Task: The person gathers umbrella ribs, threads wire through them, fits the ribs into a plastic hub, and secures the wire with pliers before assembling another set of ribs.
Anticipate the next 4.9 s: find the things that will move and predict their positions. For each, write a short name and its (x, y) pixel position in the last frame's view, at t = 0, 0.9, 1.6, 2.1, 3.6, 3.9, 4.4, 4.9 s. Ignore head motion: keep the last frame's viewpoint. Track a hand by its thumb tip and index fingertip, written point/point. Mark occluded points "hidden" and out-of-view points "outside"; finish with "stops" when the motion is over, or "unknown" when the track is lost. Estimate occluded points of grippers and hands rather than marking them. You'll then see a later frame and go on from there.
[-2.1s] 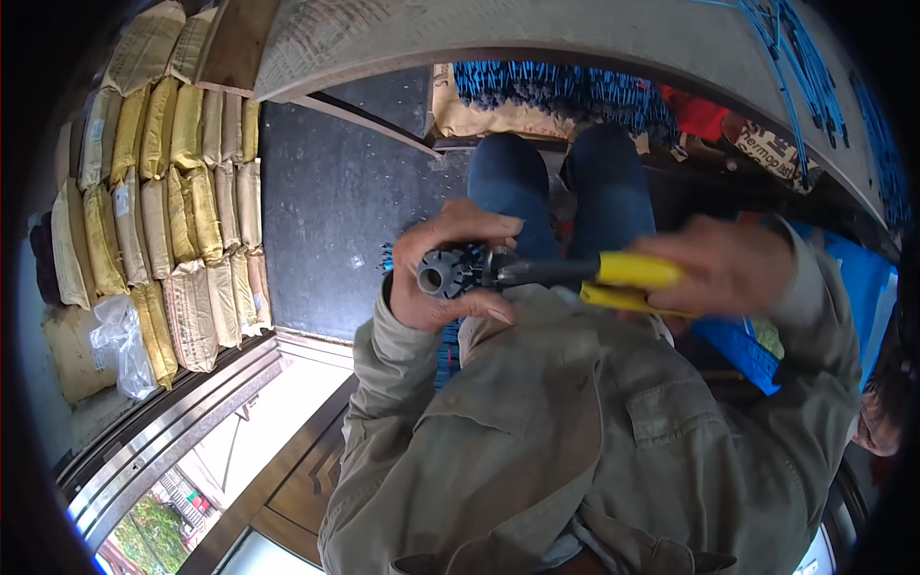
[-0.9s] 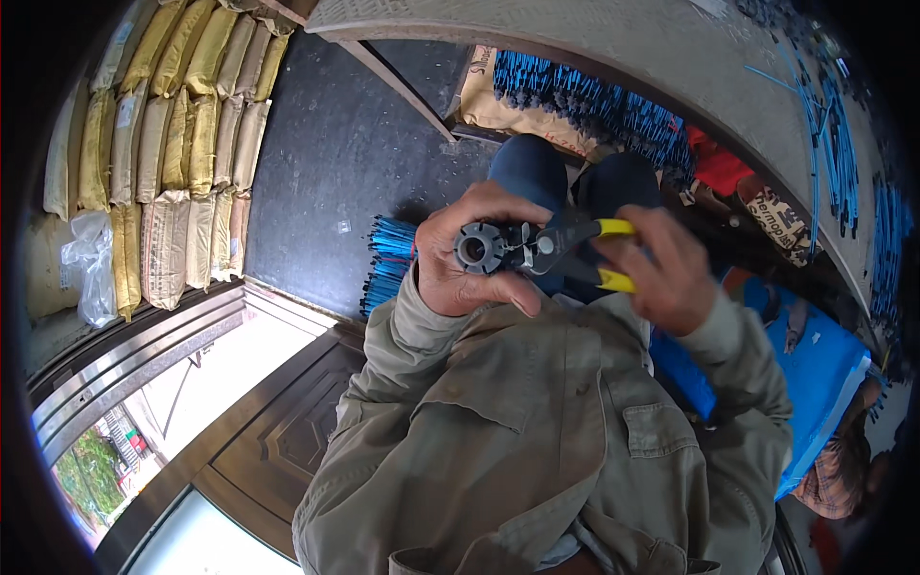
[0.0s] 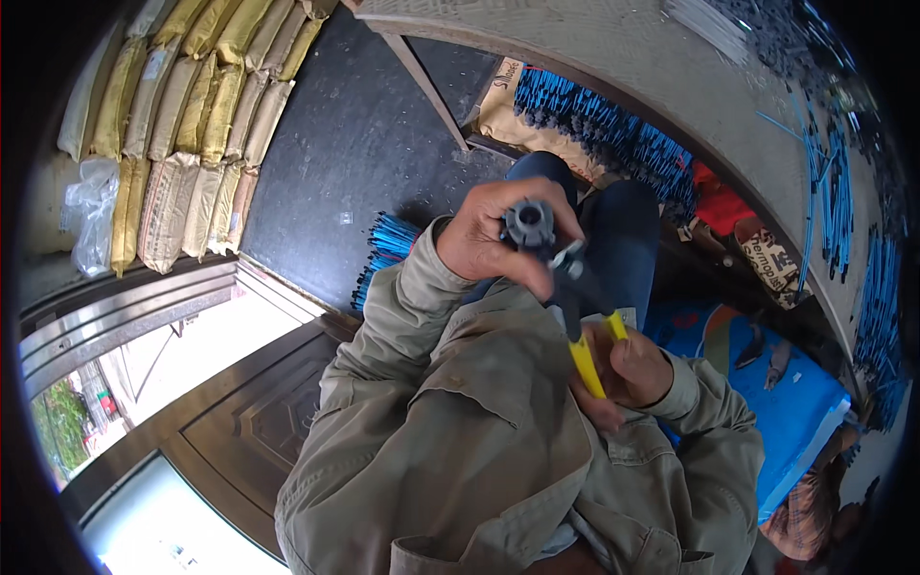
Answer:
yellow-handled pliers: (586, 323) (591, 272) (607, 266) (632, 259) (743, 113) stops
blue umbrella rib assembly: (529, 230) (515, 229) (521, 231) (518, 232) (506, 272) (526, 292) (565, 300) (559, 327)
left hand: (526, 324)/(569, 241) (538, 294)/(536, 212) (536, 309)/(544, 215) (509, 277)/(535, 199) (433, 187)/(472, 186) (477, 217)/(506, 222) (549, 296)/(559, 259) (547, 325)/(545, 310)
right hand: (623, 336)/(594, 369) (602, 295)/(609, 279) (638, 300)/(629, 273) (650, 293)/(642, 268) (540, 276)/(519, 235) (566, 301)/(554, 280) (585, 295)/(580, 269) (565, 361)/(573, 314)

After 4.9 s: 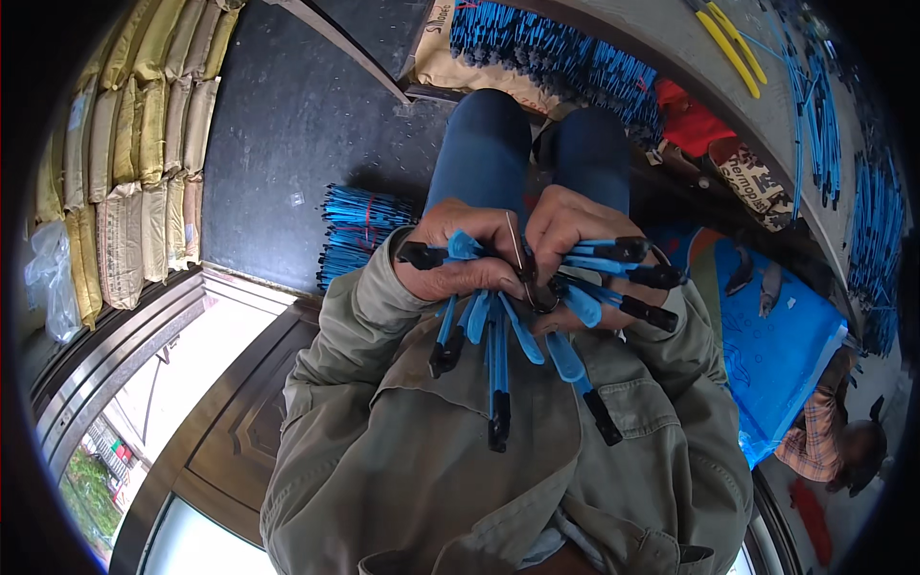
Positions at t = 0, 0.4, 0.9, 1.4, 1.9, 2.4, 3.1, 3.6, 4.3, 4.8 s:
blue umbrella rib assembly: (529, 295) (520, 280) (503, 214) (497, 209) (499, 190) (513, 232) (541, 272) (552, 266) (547, 259) (543, 267)
gray plastic hub: hidden hidden hidden hidden hidden outside (557, 253) (563, 245) (561, 241) (558, 253)
left hand: (514, 293)/(510, 273) (501, 280)/(493, 268) (497, 232)/(504, 204) (480, 227)/(500, 195) (487, 210)/(505, 171) (487, 250)/(515, 212) (520, 282)/(541, 253) (541, 280)/(554, 242) (535, 275)/(528, 246) (534, 285)/(521, 255)
right hand: (541, 335)/(543, 280) (550, 307)/(559, 255) (534, 228)/(547, 187) outside unknown

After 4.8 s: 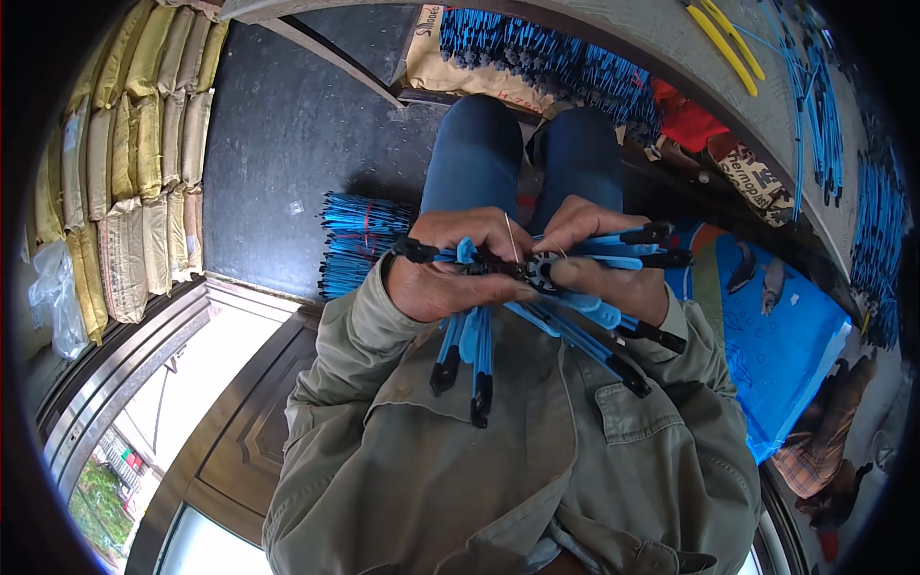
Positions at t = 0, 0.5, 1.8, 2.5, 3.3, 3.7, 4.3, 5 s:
yellow-handled pliers: (717, 32) (717, 32) (717, 32) (717, 32) (717, 32) (717, 32) (717, 32) (701, 5)
blue umbrella rib assembly: (529, 285) (530, 288) (532, 302) (517, 223) (487, 267) (484, 277) (499, 283) (504, 273)
gray plastic hub: (543, 270) (539, 274) (546, 302) (527, 223) (485, 264) (485, 272) (503, 278) (502, 271)
left hand: (521, 301)/(506, 273) (518, 304)/(525, 256) (514, 286)/(518, 271) (495, 248)/(501, 195) (499, 292)/(508, 234) (513, 312)/(513, 256) (532, 288)/(526, 254) (542, 275)/(537, 246)
right hand: (552, 273)/(541, 248) (549, 302)/(549, 240) (564, 317)/(555, 263) (513, 255)/(537, 212) (566, 274)/(539, 249) (503, 291)/(506, 281) (515, 266)/(522, 266) (705, 19)/(724, 19)

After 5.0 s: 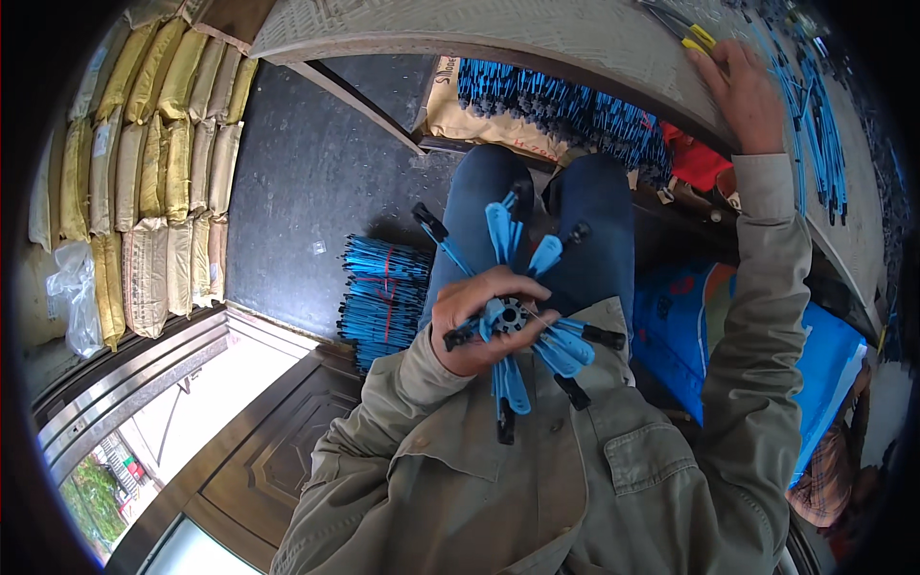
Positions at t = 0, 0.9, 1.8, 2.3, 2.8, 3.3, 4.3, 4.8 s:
yellow-handled pliers: (693, 37) (616, 269) (616, 257) (604, 308) (608, 349) (605, 300) (605, 344) (588, 334)
gray plastic hub: (509, 315) (509, 310) (504, 297) (513, 310) (514, 324) (504, 313) (511, 312) (497, 304)
left hand: (547, 318)/(541, 291) (545, 333)/(540, 293) (527, 307)/(549, 275) (534, 321)/(559, 275) (533, 377)/(561, 311) (535, 340)/(552, 283) (540, 362)/(568, 297) (528, 359)/(552, 296)
right hand: (697, 51)/(715, 48) (635, 248)/(647, 250) (609, 225)/(612, 213) (638, 306)/(642, 285) (643, 373)/(645, 340) (621, 275)/(619, 255) (666, 391)/(616, 374) (654, 367)/(592, 344)

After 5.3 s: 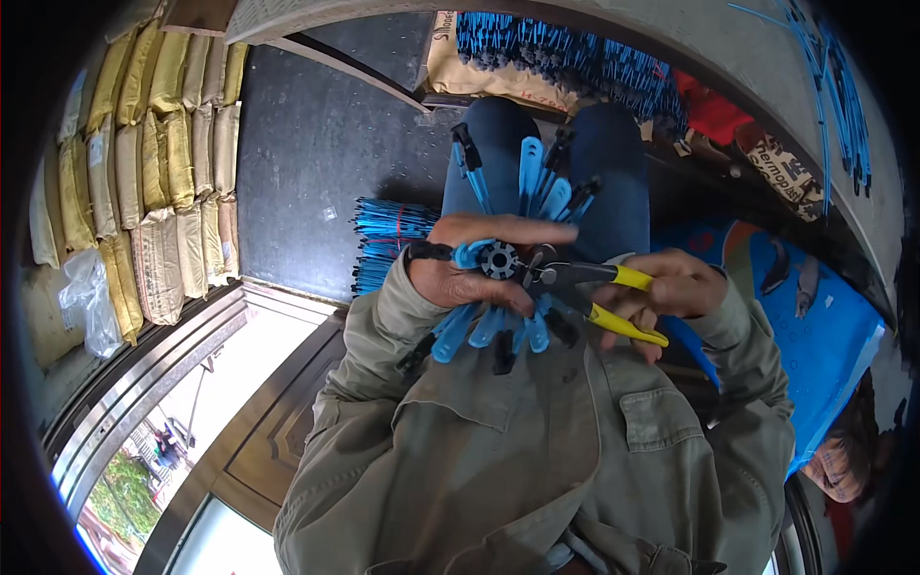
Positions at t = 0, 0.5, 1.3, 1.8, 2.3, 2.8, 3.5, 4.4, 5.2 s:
yellow-handled pliers: (601, 292) (601, 261) (580, 229) (621, 275) (623, 260) outside (737, 12) stops
blue umbrella rib assembly: (500, 263) (515, 260) (511, 248) (510, 268) (511, 242) outside outside outside outside
gray plastic hub: (499, 260) (513, 259) (515, 246) (514, 263) (506, 241) hidden hidden hidden hidden
blue folding umbrella rib: hidden hidden hidden hidden hidden (828, 75) (830, 63) hidden (757, 67)
left hand: (532, 314)/(553, 245) (555, 311)/(552, 232) (562, 273)/(539, 216) (549, 305)/(548, 242) (537, 288)/(545, 231) unknown
right hand: (661, 317)/(610, 290) (641, 286)/(623, 243) (595, 245)/(604, 236) (652, 288)/(665, 266) (651, 292)/(663, 258) (715, 34)/(738, 20) (811, 83)/(820, 93) unknown

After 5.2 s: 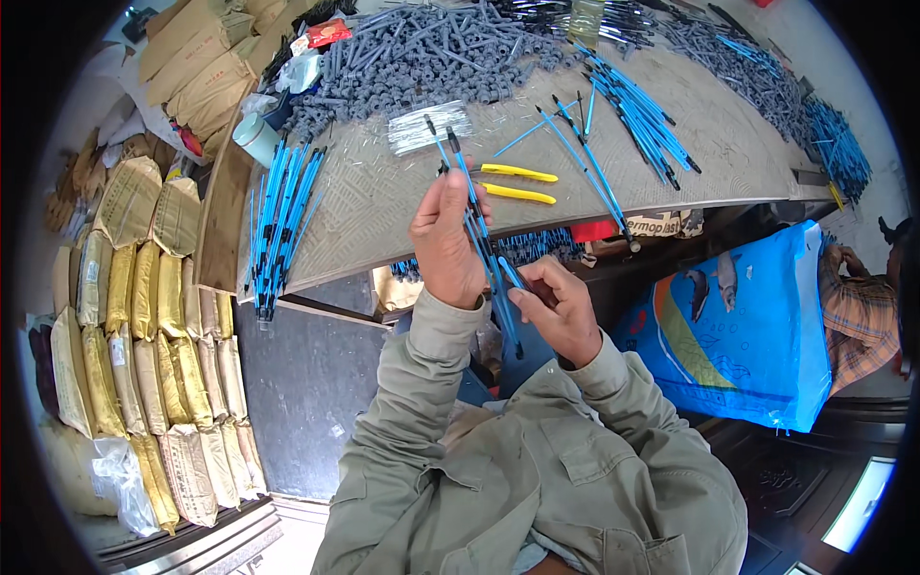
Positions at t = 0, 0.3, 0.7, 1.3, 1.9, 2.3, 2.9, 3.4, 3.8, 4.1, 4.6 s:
blue folding umbrella rib: (480, 241) (483, 247) (444, 297) (456, 255) (465, 276) (441, 310) (488, 291) (475, 271) (506, 243) (507, 239) (467, 232)
blue folding umbrella rib: (585, 165) (585, 165) (573, 161) (576, 207) (495, 255) hidden hidden hidden hidden hidden hidden
blue folding umbrella rib: hidden hidden hidden hidden hidden hidden (621, 88) (656, 123) (594, 235) (585, 239) (571, 255)
small pile of blue umbrella ribs: (641, 115) (641, 115) (641, 115) (641, 115) (641, 115) (620, 101) (605, 131) stops
left hand: (458, 178)/(466, 164) (456, 185)/(462, 186) (408, 216)/(409, 228) (411, 218)/(412, 204) (432, 246)/(431, 240) (380, 330)/(418, 305) (480, 275)/(510, 284) (470, 235)/(496, 236) (490, 199)/(520, 195) (499, 195)/(526, 200) (467, 190)/(492, 180)
right hand: (517, 293)/(516, 282) (531, 289)/(527, 285) (568, 178)/(575, 183) (575, 240)/(591, 245) (540, 241)/(538, 241) (608, 127)/(621, 121) (623, 110)/(637, 107) (676, 160)/(667, 166) (616, 286)/(600, 294) (614, 281)/(601, 291) (586, 274)/(569, 269)

